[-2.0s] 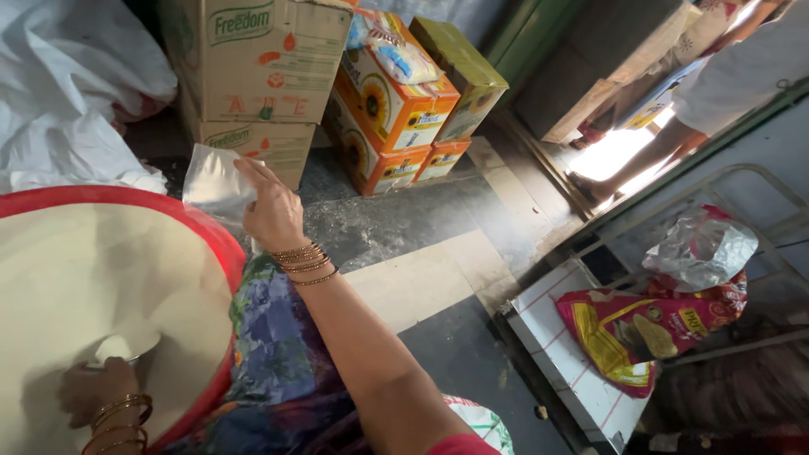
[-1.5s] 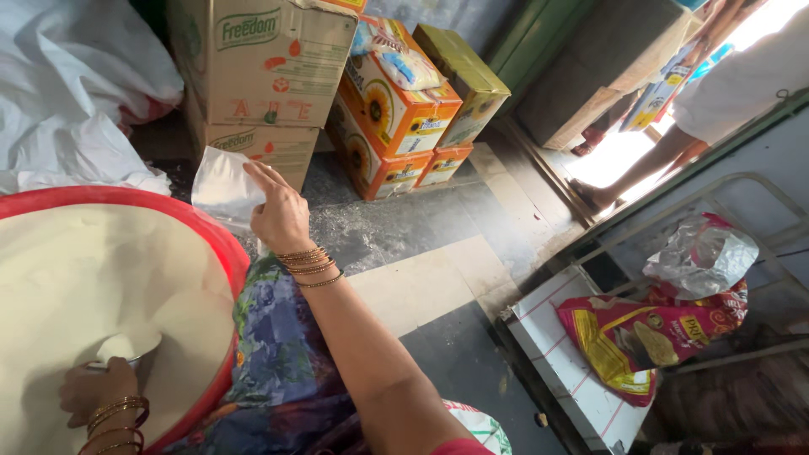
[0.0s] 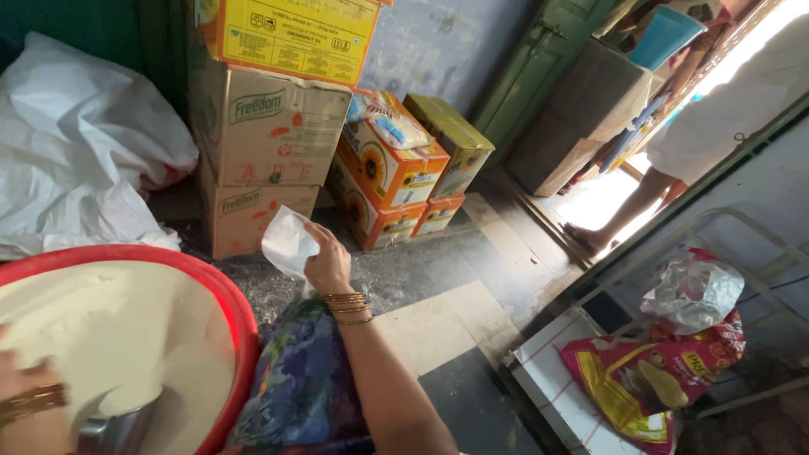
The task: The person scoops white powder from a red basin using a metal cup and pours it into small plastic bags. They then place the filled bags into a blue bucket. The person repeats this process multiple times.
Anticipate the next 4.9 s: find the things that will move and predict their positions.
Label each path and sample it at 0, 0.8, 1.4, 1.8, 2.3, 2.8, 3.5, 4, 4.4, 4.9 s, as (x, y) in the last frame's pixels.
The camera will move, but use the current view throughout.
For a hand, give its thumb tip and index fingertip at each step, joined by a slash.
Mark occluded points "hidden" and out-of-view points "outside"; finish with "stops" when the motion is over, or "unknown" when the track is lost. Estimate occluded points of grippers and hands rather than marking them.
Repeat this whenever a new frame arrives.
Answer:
steel cup with handle: (116, 422) (116, 422) (130, 415) (115, 436) outside outside outside outside outside outside
small clear plastic bag: (289, 244) (272, 244) (223, 238) (71, 239) (69, 331) (61, 372) (144, 373) (106, 365) (84, 377) (99, 370)
left hand: (72, 328)/(25, 319) (221, 328)/(220, 318) (125, 411)/(98, 435) (88, 439)/(85, 451) outside outside (71, 330)/(69, 326) (3, 336)/outside outside (26, 453)/(29, 449)
right hand: (318, 257)/(307, 223) (304, 257)/(288, 222) (260, 250)/(237, 213) (140, 255)/(93, 218) (130, 309)/(67, 300) (101, 346)/(39, 338) (93, 361)/(87, 336) (122, 336)/(67, 307) (137, 381)/(76, 304) (138, 374)/(79, 311)

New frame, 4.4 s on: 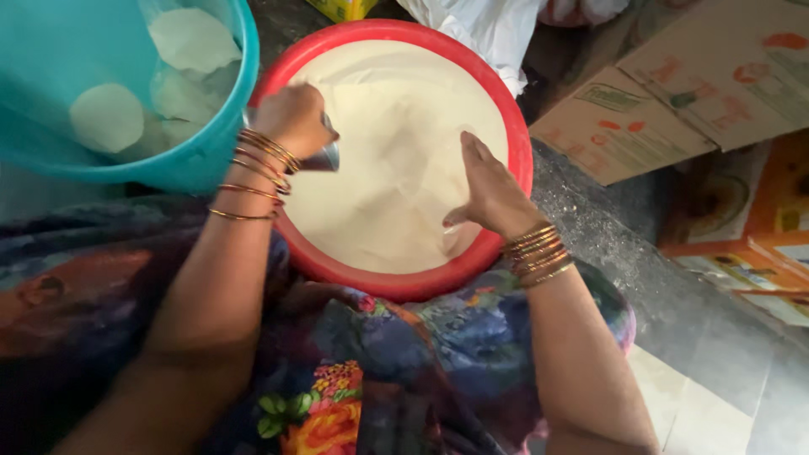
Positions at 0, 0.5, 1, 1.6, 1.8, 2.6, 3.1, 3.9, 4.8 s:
steel cup with handle: (310, 147) (309, 174) (369, 184) (350, 130) (385, 142) (400, 142) (421, 113) (320, 197) (384, 127)
small clear plastic bag: (427, 190) (436, 192) (436, 188) (431, 197) (430, 204) (444, 226) (444, 190) stops
left hand: (333, 135)/(312, 121) (356, 188)/(358, 186) (356, 169)/(356, 171) (326, 105)/(315, 120) (373, 111)/(362, 122) (481, 167)/(465, 161) (444, 104)/(419, 97) (366, 179)/(360, 178) (353, 117)/(349, 132)
right hand: (448, 226)/(468, 130) (449, 219)/(463, 136) (449, 219)/(464, 140) (447, 221)/(458, 145) (447, 221)/(458, 144) (445, 220)/(452, 177) (464, 215)/(479, 141) (467, 215)/(478, 142) (470, 219)/(479, 149)

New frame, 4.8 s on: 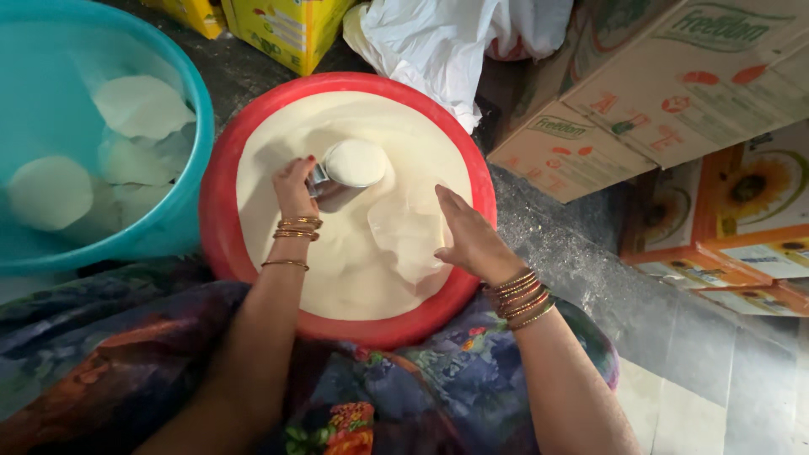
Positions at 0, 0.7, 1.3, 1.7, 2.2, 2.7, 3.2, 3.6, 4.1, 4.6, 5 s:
steel cup with handle: (344, 171) (390, 196) (362, 186) (363, 177) (339, 148) (285, 204) (376, 167) (373, 148) (384, 168) (375, 172) (321, 177)
small clear plastic bag: (407, 231) (413, 248) (421, 254) (425, 255) (404, 226) (413, 234) (410, 232) (413, 233) (417, 247) (411, 235) (410, 237)
left hand: (312, 160)/(309, 175) (390, 183)/(372, 187) (441, 206)/(431, 199) (448, 214)/(443, 209) (366, 149)/(340, 147) (341, 178)/(324, 183) (365, 155)/(355, 168) (362, 141)/(345, 151) (441, 208)/(430, 198) (411, 191)/(389, 186) (349, 163)/(331, 147)

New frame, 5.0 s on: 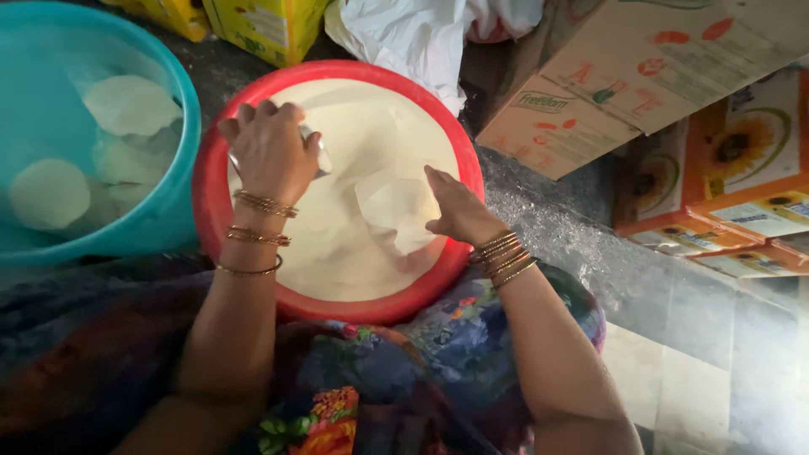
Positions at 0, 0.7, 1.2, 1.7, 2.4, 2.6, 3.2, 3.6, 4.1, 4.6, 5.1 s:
steel cup with handle: (301, 154) (314, 233) stops
small clear plastic bag: (396, 211) (402, 218) (409, 213) (424, 165) (401, 168) (412, 178) (463, 157) (479, 173) (476, 178) (474, 194) (475, 193)
left hand: (323, 137)/(305, 122) (385, 189)/(366, 197) (385, 165)/(372, 179) (347, 172)/(371, 189) (335, 156)/(371, 140) (347, 164)/(368, 162) (360, 167)/(359, 180) (438, 232)/(420, 172) (437, 221)/(433, 182) (438, 215)/(440, 195) (437, 212)/(432, 193)
right hand: (428, 229)/(428, 167) (432, 226)/(443, 222) (439, 203)/(442, 213) (478, 116)/(463, 138) (501, 133)/(489, 159) (516, 129)/(503, 158) (541, 121)/(513, 143) (500, 157)/(486, 154) (442, 217)/(437, 212) (494, 181)/(497, 144) (510, 194)/(511, 195)

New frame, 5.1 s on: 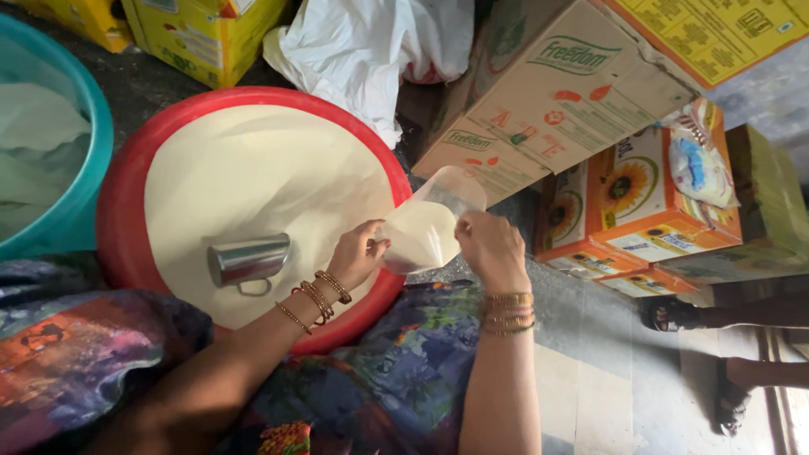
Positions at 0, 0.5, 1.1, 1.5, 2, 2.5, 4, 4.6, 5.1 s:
steel cup with handle: (249, 260) (249, 260) (249, 260) (251, 228) (245, 234) (257, 235) (313, 154) (363, 141) (377, 135)
left hand: (388, 243)/(383, 224) (342, 257)/(377, 216) (260, 229)/(253, 230) (278, 244)/(275, 245) (262, 239)/(260, 220) (284, 271)/(282, 273) (314, 160)/(289, 163) (412, 201)/(419, 184) (409, 179)/(400, 159)

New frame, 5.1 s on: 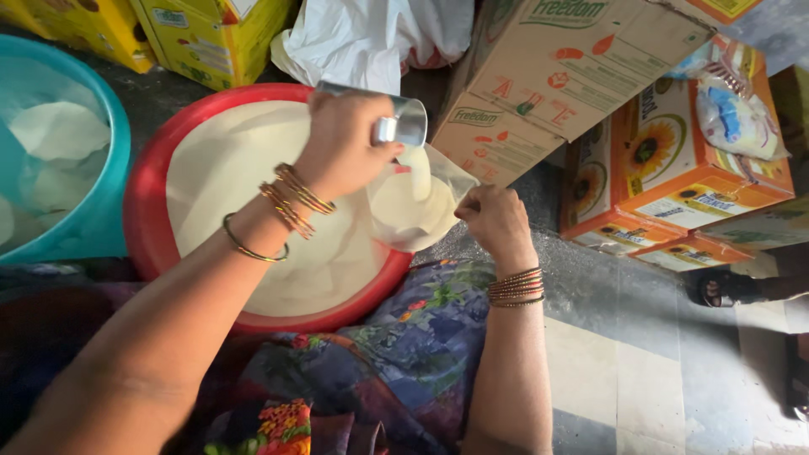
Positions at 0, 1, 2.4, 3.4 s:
steel cup with handle: (373, 118) (262, 242) stops
small clear plastic bag: (415, 205) (414, 201) (181, 183) outside
left hand: (398, 148)/(386, 128) (303, 170)/(279, 172) (165, 17)/(144, 50) outside
right hand: (459, 211)/(462, 209) (460, 213)/(461, 210) (438, 144)/(455, 111) (450, 137)/(447, 131)

